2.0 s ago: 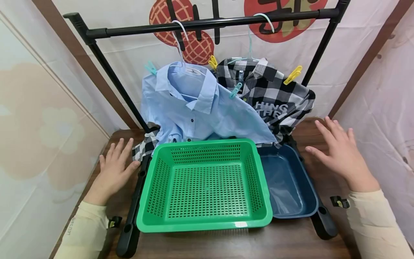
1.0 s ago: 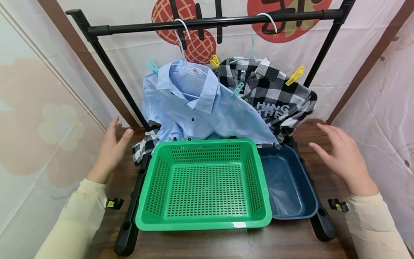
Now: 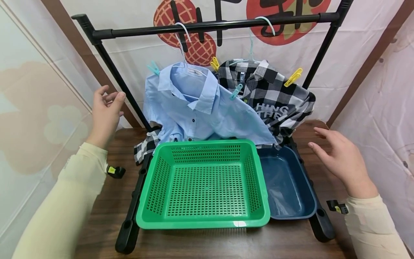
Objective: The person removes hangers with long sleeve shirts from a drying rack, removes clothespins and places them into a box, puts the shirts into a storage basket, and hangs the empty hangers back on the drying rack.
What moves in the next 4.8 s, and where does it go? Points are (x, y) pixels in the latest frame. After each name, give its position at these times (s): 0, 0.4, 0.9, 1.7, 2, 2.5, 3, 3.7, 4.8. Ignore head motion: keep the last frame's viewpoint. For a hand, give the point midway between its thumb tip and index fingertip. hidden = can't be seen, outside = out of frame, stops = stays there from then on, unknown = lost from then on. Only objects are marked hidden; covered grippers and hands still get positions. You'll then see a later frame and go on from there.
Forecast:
left hand: (108, 90) (107, 78) (105, 69) (109, 71) (111, 71) (112, 75) (113, 76) stops
right hand: (304, 136) (303, 137) (302, 138) (297, 140) (295, 139) (279, 126) (258, 114) (238, 106) (232, 100)

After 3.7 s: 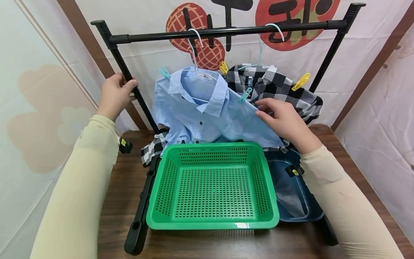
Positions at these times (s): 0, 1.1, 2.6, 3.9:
light blue shirt: (205, 115) (205, 116) (203, 111) (208, 123)
white plastic hanger: (197, 72) (197, 72) (189, 67) (194, 90)
teal clothespin: (246, 95) (247, 93) (240, 73) (252, 93)
teal clothespin: (165, 73) (164, 74) (157, 78) (163, 105)
right hand: (246, 109) (240, 103) (235, 82) (247, 100)

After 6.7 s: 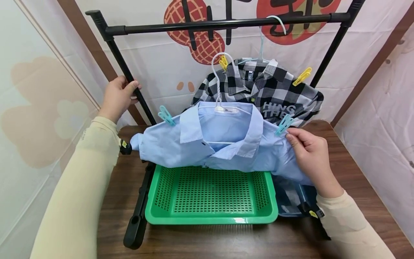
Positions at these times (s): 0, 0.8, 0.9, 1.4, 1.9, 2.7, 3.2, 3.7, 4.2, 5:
light blue shirt: (219, 147) (218, 152) (217, 153) (217, 154) (217, 156) (215, 158) (215, 161) (215, 160) (214, 159) (213, 152)
white plastic hanger: (219, 107) (217, 116) (216, 117) (213, 121) (213, 124) (207, 129) (210, 136) (209, 135) (207, 133) (196, 121)
teal clothespin: (284, 124) (282, 131) (281, 132) (278, 133) (278, 133) (272, 137) (275, 152) (275, 150) (279, 150) (298, 144)
teal clothespin: (166, 116) (165, 125) (164, 127) (161, 132) (163, 137) (160, 142) (159, 146) (159, 145) (158, 145) (148, 139)
left hand: (131, 82) (129, 109) (131, 120) (139, 145) (146, 149) (144, 150) (143, 153) (142, 153) (141, 152) (133, 149)
right hand: (278, 134) (275, 141) (275, 141) (272, 143) (272, 142) (267, 145) (269, 143) (268, 146) (275, 146) (296, 140)

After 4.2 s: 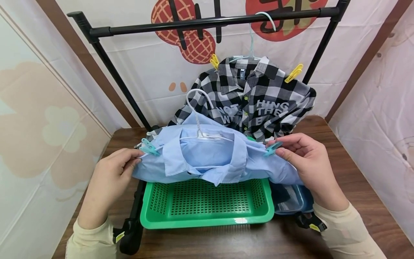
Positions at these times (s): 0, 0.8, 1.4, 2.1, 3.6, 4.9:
light blue shirt: (208, 160) (207, 153) (204, 142) (205, 143) (206, 145) (205, 150)
white plastic hanger: (201, 134) (189, 122) (171, 108) (173, 110) (177, 111) (186, 115)
teal clothespin: (273, 149) (292, 143) (305, 138) (307, 146) (282, 188) (282, 188)
teal clothespin: (150, 148) (139, 143) (128, 137) (131, 138) (134, 137) (140, 138)
left hand: (133, 157) (125, 154) (115, 150) (119, 151) (122, 151) (125, 152)
right hand: (268, 145) (289, 138) (301, 133) (300, 143) (296, 149) (221, 154)

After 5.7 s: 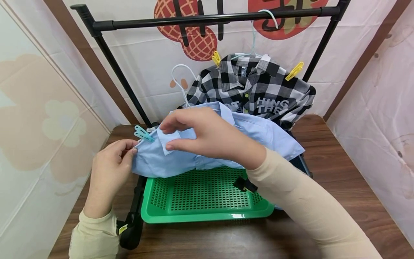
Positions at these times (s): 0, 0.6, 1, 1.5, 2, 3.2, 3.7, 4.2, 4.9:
light blue shirt: (206, 158) (191, 156) (184, 157) (183, 158) (183, 159) (190, 161) (201, 156) (207, 149) (210, 147)
white plastic hanger: (186, 103) (191, 109) (191, 111) (194, 113) (195, 114) (194, 109) (184, 81) (187, 96) (192, 113)
teal clothespin: (144, 134) (140, 129) (138, 128) (139, 131) (142, 132) (138, 127) (165, 119) (188, 115) (229, 116)
right hand: (156, 139) (125, 130) (125, 133) (128, 136) (131, 137) (126, 131) (153, 125) (177, 120) (222, 117)

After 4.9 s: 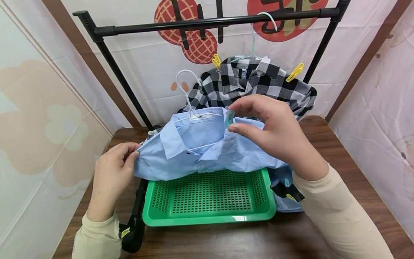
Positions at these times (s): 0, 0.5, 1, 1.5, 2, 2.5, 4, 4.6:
white plastic hanger: (193, 116) (192, 116) (193, 116) (194, 116) (194, 116) (195, 117) (203, 131) (206, 132)
teal clothespin: (230, 119) (255, 120) (278, 129) (299, 137) (304, 141) (311, 141) hidden hidden
right hand: (223, 120) (250, 121) (276, 130) (297, 137) (301, 142) (307, 141) (270, 152) (265, 157)

